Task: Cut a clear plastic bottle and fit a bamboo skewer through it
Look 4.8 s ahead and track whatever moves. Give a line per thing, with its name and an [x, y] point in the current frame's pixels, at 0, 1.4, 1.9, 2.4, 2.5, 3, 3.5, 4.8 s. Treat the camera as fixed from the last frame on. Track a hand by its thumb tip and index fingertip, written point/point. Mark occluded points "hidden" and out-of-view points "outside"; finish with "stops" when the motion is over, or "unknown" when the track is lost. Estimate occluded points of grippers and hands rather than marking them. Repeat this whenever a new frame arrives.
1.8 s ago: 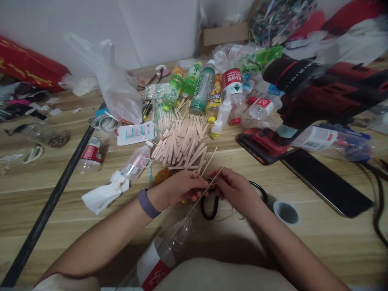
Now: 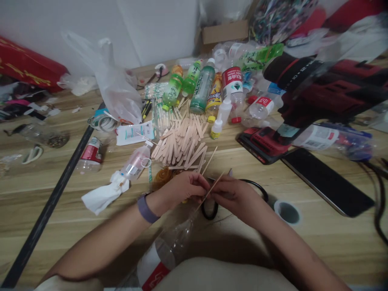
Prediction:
clear plastic bottle with red and white label: [162, 256] [170, 256] [172, 256] [168, 250] stops
bamboo skewer: [207, 194] [203, 193] [203, 194] [201, 193] [201, 192] [201, 193] [198, 188] [201, 185]
left hand: [209, 196]/[207, 190] [196, 191]/[200, 195] [194, 191]/[199, 195] [190, 184]/[191, 189] [190, 181]/[190, 184] [199, 183]/[194, 187] [190, 190]/[196, 197] [200, 181]/[194, 194]
right hand: [212, 194]/[208, 201] [207, 200]/[204, 209] [204, 202]/[200, 208] [213, 196]/[209, 197] [212, 196]/[207, 197] [214, 203]/[208, 207] [208, 205]/[202, 209] [204, 185]/[205, 200]

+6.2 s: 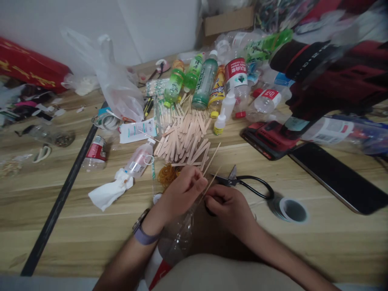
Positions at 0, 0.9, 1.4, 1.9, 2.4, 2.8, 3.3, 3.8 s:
clear plastic bottle with red and white label: [170, 247] [170, 256] [179, 266] [186, 281] [187, 289] [189, 287] [191, 290] outside
bamboo skewer: [206, 189] [219, 187] [213, 173] [226, 183] [244, 199] [248, 200] [251, 203] [255, 205]
thin string: hidden hidden [220, 222] [235, 211] [250, 199] [255, 198] [260, 192] [264, 192]
left hand: [206, 178]/[200, 186] [218, 197]/[213, 214] [221, 189]/[224, 191] [233, 201]/[225, 214] [256, 216]/[240, 230] [260, 220]/[244, 234] [259, 219]/[241, 240] [264, 223]/[241, 241]
right hand: [208, 198]/[208, 206] [220, 190]/[214, 193] [239, 235]/[230, 249] [231, 222]/[220, 227] [240, 208]/[241, 209] [246, 212]/[247, 211] [248, 215]/[252, 215] [251, 213]/[262, 220]

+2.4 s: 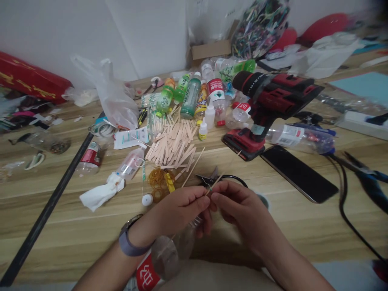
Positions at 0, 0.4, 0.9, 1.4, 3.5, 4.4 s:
clear plastic bottle with red and white label: [161, 257] [163, 256] [165, 259] [169, 261] hidden [150, 244]
bamboo skewer: [212, 187] [216, 188] [218, 190] [221, 191] hidden [179, 176]
small glue bottle with yellow label: [203, 130] [203, 130] [203, 130] [203, 130] [203, 130] [213, 153]
thin string: [216, 186] [220, 185] [224, 180] [227, 180] hidden [205, 211]
left hand: [218, 197]/[210, 213] [221, 200]/[213, 216] [221, 200]/[210, 221] [225, 203]/[211, 222] unknown
right hand: [207, 192]/[212, 196] [211, 195]/[217, 198] [213, 197]/[220, 200] [216, 197]/[226, 203] unknown

